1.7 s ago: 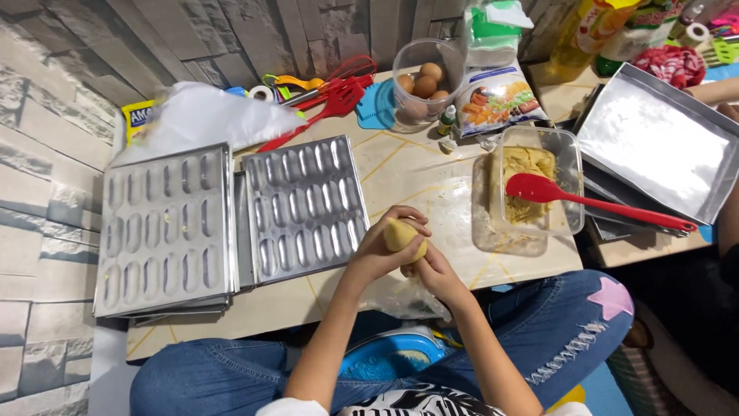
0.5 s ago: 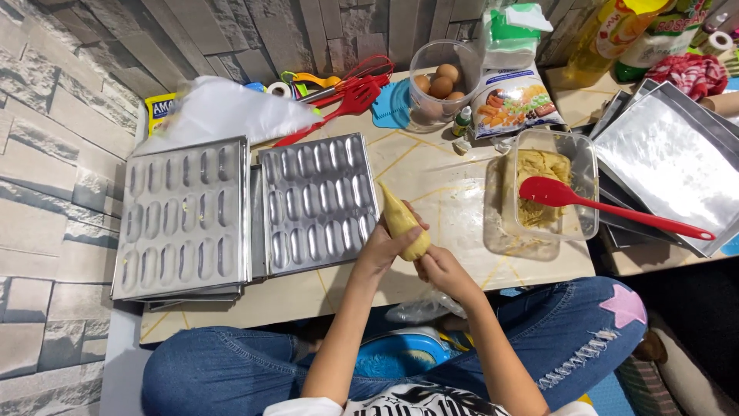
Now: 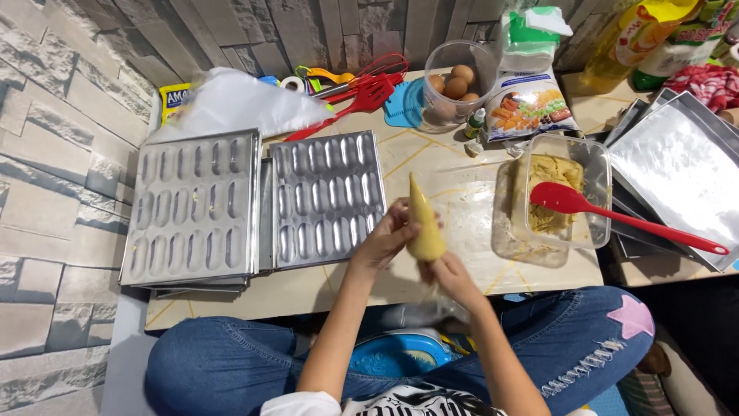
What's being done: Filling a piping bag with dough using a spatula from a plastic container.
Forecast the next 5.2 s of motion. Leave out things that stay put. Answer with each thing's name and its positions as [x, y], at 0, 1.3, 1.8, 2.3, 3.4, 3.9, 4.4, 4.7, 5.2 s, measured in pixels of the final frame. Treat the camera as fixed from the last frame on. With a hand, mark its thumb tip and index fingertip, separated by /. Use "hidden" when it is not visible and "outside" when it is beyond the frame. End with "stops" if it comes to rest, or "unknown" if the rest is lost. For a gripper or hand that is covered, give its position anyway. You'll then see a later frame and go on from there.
piping bag filled with yellow dough: [425, 229] [460, 177] [457, 163] stops
shiny metal tray with oval molds: [328, 199] [332, 198] [351, 201] [348, 203] [357, 200] stops
small crumpled tissue wad: [473, 148] [473, 148] [473, 148] hidden [397, 204] [411, 253] [417, 230] [397, 199] [387, 262]
left hand: [425, 232]/[431, 208] [358, 260]/[358, 226] [394, 270]/[407, 242] [326, 259]/[311, 227] [356, 201]/[364, 180] stops
right hand: [427, 256]/[423, 271] [463, 197]/[458, 205] [474, 186]/[482, 166] [466, 153]/[459, 142] [411, 208]/[405, 208] [429, 258]/[418, 258] [424, 226]/[415, 217] [404, 203]/[401, 196] [399, 262]/[393, 261]

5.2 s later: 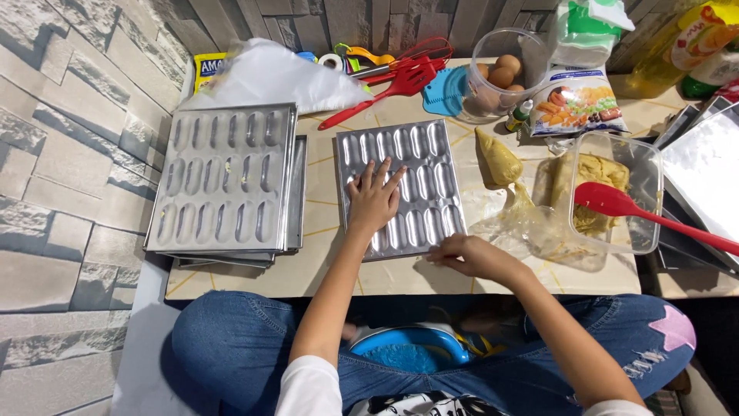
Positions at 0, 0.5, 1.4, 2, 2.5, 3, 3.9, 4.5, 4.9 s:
left hand: [395, 190]/[406, 170] [350, 177]/[351, 153] [341, 176]/[342, 151] [337, 179]/[339, 164] [353, 176]/[336, 159] [338, 176]/[334, 161] [346, 178]/[349, 158] stops
right hand: [441, 258]/[434, 256] [409, 209]/[406, 206] [383, 247]/[374, 243] [349, 195]/[343, 191] [361, 246]/[356, 249] [352, 190]/[349, 187] [362, 173]/[364, 167] [384, 254]/[384, 250] [391, 210]/[383, 200]

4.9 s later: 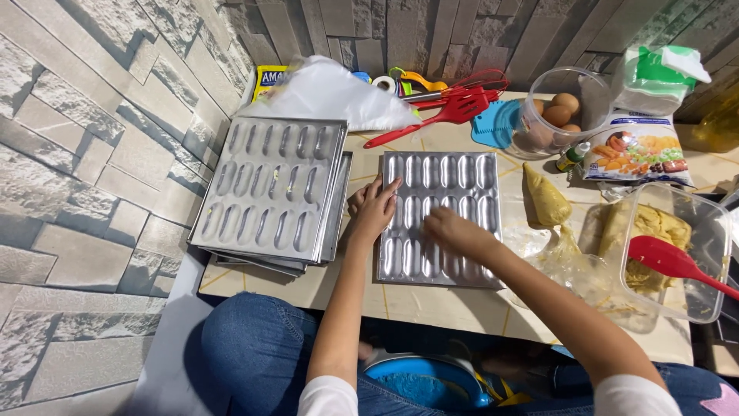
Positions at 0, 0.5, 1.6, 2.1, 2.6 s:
right hand: [435, 238]/[428, 227] [435, 167]/[438, 161] [470, 222]/[473, 216] [479, 174]/[485, 164] [496, 292]/[499, 282]

